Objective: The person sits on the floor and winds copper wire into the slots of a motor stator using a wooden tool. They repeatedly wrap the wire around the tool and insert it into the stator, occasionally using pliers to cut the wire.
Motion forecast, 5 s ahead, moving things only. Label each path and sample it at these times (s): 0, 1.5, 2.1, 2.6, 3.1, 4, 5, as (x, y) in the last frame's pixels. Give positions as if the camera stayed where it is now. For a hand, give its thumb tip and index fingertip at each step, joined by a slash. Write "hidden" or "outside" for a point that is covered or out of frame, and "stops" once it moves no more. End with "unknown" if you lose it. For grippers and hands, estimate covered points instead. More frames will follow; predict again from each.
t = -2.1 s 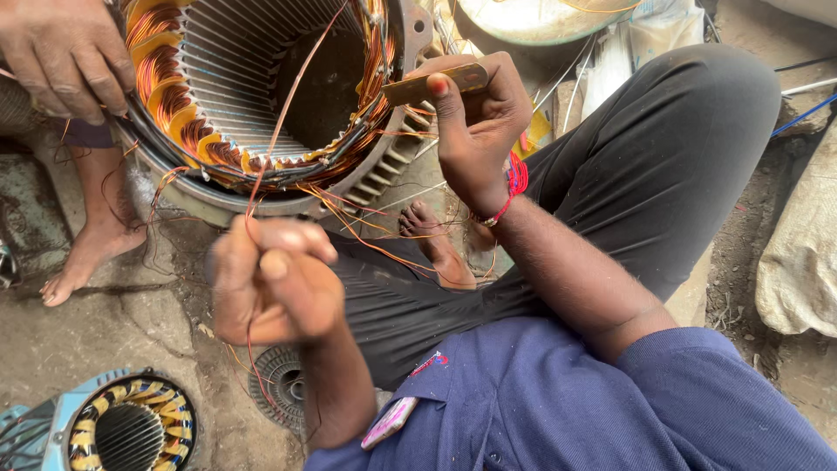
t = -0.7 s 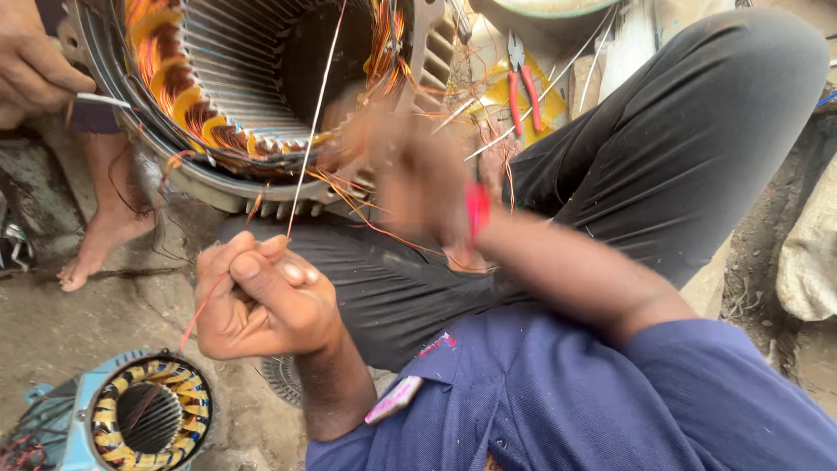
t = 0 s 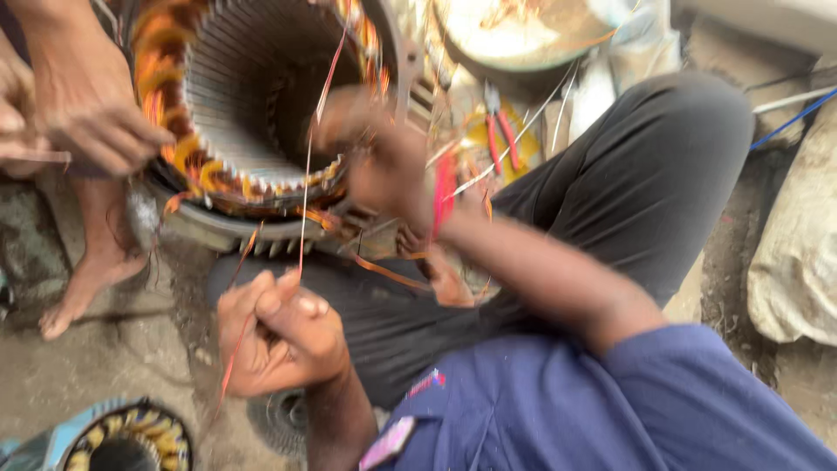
flat brown scraper blade: (337, 128) (428, 221) (402, 41) (383, 55) (375, 86) (361, 106) (391, 167)
reddish copper lead wire: (302, 242) (358, 205) stops
orange copper lead wire: hidden (414, 172) (377, 187) (376, 193) (384, 212) (369, 258) (342, 252)
left hand: (258, 284)/(268, 271) (403, 158)/(411, 156) (389, 200)/(402, 193) (389, 212)/(401, 202) (391, 230)/(403, 216) (367, 284)/(383, 271) (344, 290)/(356, 279)
right hand: (369, 150)/(350, 142) (442, 217)/(445, 206) (423, 24)/(418, 11) (398, 47)/(398, 34) (376, 83)/(372, 86) (375, 122)/(363, 120) (380, 186)/(379, 190)

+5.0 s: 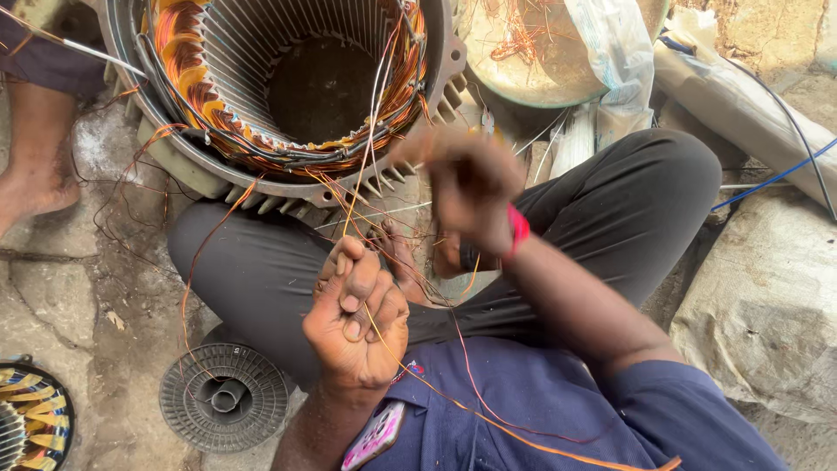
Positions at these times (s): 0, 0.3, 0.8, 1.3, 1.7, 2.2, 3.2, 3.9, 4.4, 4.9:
flat brown scraper blade: (425, 148) (425, 129) (387, 228) (437, 54) (406, 63) (459, 130) (450, 106) (391, 206) (377, 147) (399, 73)
orange copper lead wire: (348, 222) (345, 229) (347, 221) (329, 206) (342, 221) (323, 229) (303, 194) (323, 217) (338, 222) (345, 230)
left hand: (341, 262)/(357, 252) (340, 266)/(356, 257) (338, 263)/(361, 239) (333, 258)/(318, 248) (347, 269)/(332, 255) (339, 262)/(293, 213) (273, 183)/(277, 177) (293, 215)/(297, 207) (322, 229)/(320, 219) (328, 241)/(330, 234)
right hand: (407, 164)/(411, 166) (403, 192)/(394, 195) (394, 231)/(397, 216) (445, 60)/(445, 64) (400, 157)/(399, 172) (467, 121)/(469, 115) (449, 98)/(448, 96) (396, 155)/(390, 157) (396, 119)/(385, 128) (406, 69)/(393, 79)

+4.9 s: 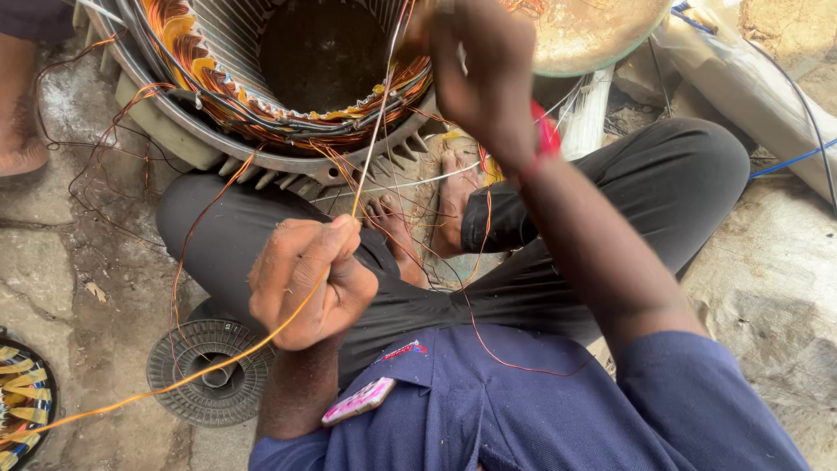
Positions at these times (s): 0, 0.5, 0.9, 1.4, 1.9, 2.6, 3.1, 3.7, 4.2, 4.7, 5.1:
flat brown scraper blade: (418, 37) (443, 188) (467, 107) (475, 100) (485, 93) (422, 27) (427, 24) (448, 34) (404, 148) (486, 112) (493, 79)
orange copper lead wire: (354, 212) (354, 213) (347, 209) (318, 191) (358, 191) (331, 203) (335, 214) (348, 214) (353, 223) (344, 187) (345, 131)
left hand: (335, 222)/(340, 216) (341, 222)/(345, 221) (338, 232)/(344, 216) (307, 226)/(301, 228) (332, 203)/(354, 200) (321, 234)/(335, 208) (322, 245)/(333, 220) (332, 241)/(347, 223) (337, 242)/(357, 227) (330, 224)/(334, 193) (347, 159)/(355, 159)
right hand: (426, 32)/(413, 43) (447, 151)/(452, 162) (483, 91)/(488, 86) (477, 93)/(483, 89) (475, 74)/(479, 71) (425, 59)/(413, 63) (427, 48)/(418, 54) (464, 14)/(453, 18) (420, 137)/(414, 141) (482, 107)/(479, 101) (501, 76)/(494, 72)

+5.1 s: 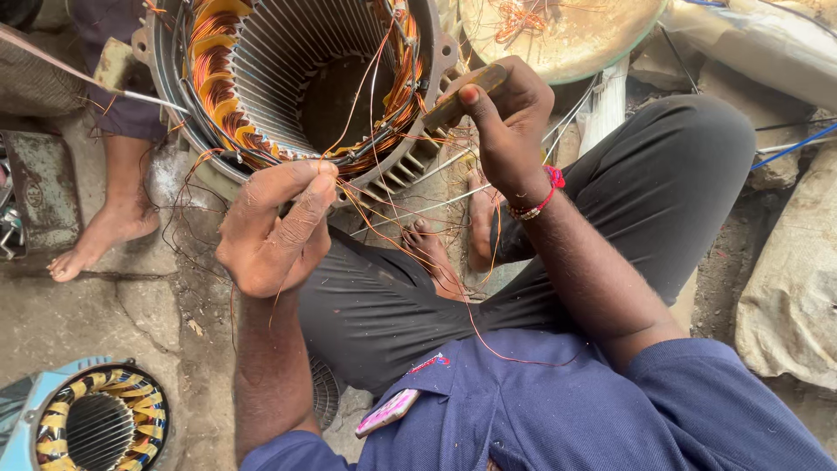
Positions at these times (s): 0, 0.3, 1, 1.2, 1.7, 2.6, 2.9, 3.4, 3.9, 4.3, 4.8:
flat brown scraper blade: (464, 96) (457, 97) (416, 64) (385, 52) (400, 53) (366, 71) (456, 75) (433, 90) (474, 120) (479, 120) (414, 36)
orange copper lead wire: (323, 156) (319, 146) (278, 193) (298, 201) (311, 212) (322, 210) (341, 214) (368, 219) (347, 228) (365, 232) (318, 191)
left hand: (332, 178)/(330, 176) (305, 178)/(315, 170) (239, 192)/(241, 189) (261, 203)/(262, 203) (274, 218)/(267, 220) (295, 216)/(286, 216) (326, 218)/(316, 223) (367, 226)/(367, 230) (339, 235)/(337, 222) (349, 248)/(362, 242) (331, 235)/(325, 200)
right hand: (467, 92)/(466, 90) (460, 91)/(461, 93) (421, 61)/(419, 60) (390, 75)/(386, 78) (383, 84)/(375, 95) (371, 110)/(362, 116) (436, 66)/(439, 69) (417, 84)/(414, 91) (472, 108)/(478, 109) (463, 111)/(469, 109) (411, 49)/(416, 55)

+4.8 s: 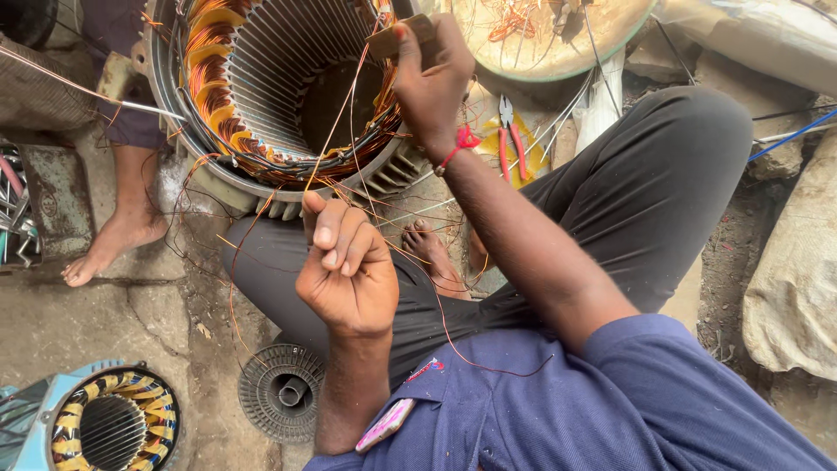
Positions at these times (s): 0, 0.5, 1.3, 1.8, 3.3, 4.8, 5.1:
flat brown scraper blade: (399, 37) (381, 133) (366, 171) (475, 89) (388, 124) (455, 106) (445, 111)
orange copper lead wire: (307, 190) (303, 208) (324, 220) (279, 175) (299, 217) (257, 179) (250, 142)
left hand: (321, 233)/(314, 198) (319, 254)/(312, 217) (328, 257)/(329, 224) (306, 196)/(297, 186) (251, 216)/(261, 219) (273, 228)/(254, 190) (261, 160)/(266, 156)
right hand: (396, 49)/(401, 56) (379, 99)/(373, 105) (379, 138)/(382, 137) (483, 78)/(492, 77) (398, 124)/(396, 130) (449, 111)/(454, 114) (443, 105)/(448, 107)

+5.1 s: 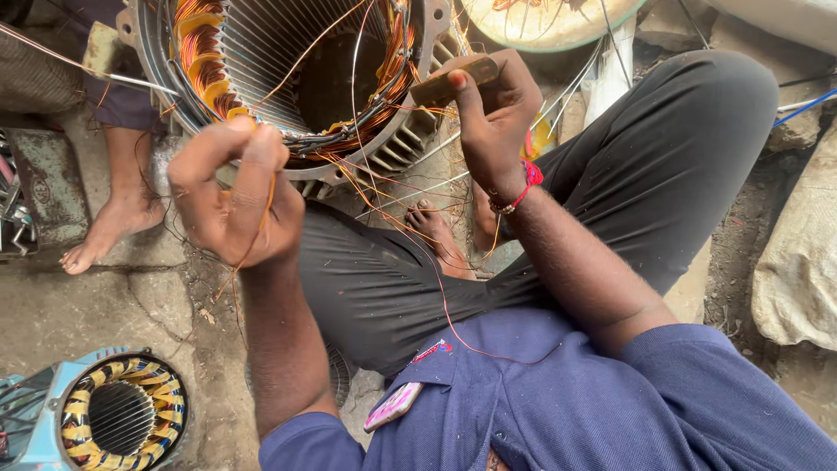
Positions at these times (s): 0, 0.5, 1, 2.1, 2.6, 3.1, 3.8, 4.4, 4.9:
flat brown scraper blade: (452, 80) (349, 38) (380, 71) outside (666, 231) (659, 234) hidden hidden hidden
red-handled cutting pliers: (515, 111) (515, 111) (515, 111) (515, 111) (515, 111) (514, 110) (513, 109) (536, 99) outside
reddish copper lead wire: (362, 154) (362, 154) (362, 154) (366, 122) (293, 168) (246, 198) (328, 166) (354, 104) (378, 156)
orange copper lead wire: (249, 113) (274, 179) (295, 199) (347, 119) (287, 179) (250, 217) (334, 184) (355, 99) (376, 150)
left hand: (261, 132)/(266, 127) (225, 178)/(233, 177) (256, 201)/(262, 197) (324, 65)/(318, 49) unknown
right hand: (451, 73)/(455, 75) (366, 55)/(354, 54) (381, 81)/(374, 83) outside (676, 223)/(683, 228) (666, 219)/(689, 211) (529, 143)/(530, 132) (560, 117)/(562, 111) (728, 75)/(702, 65)

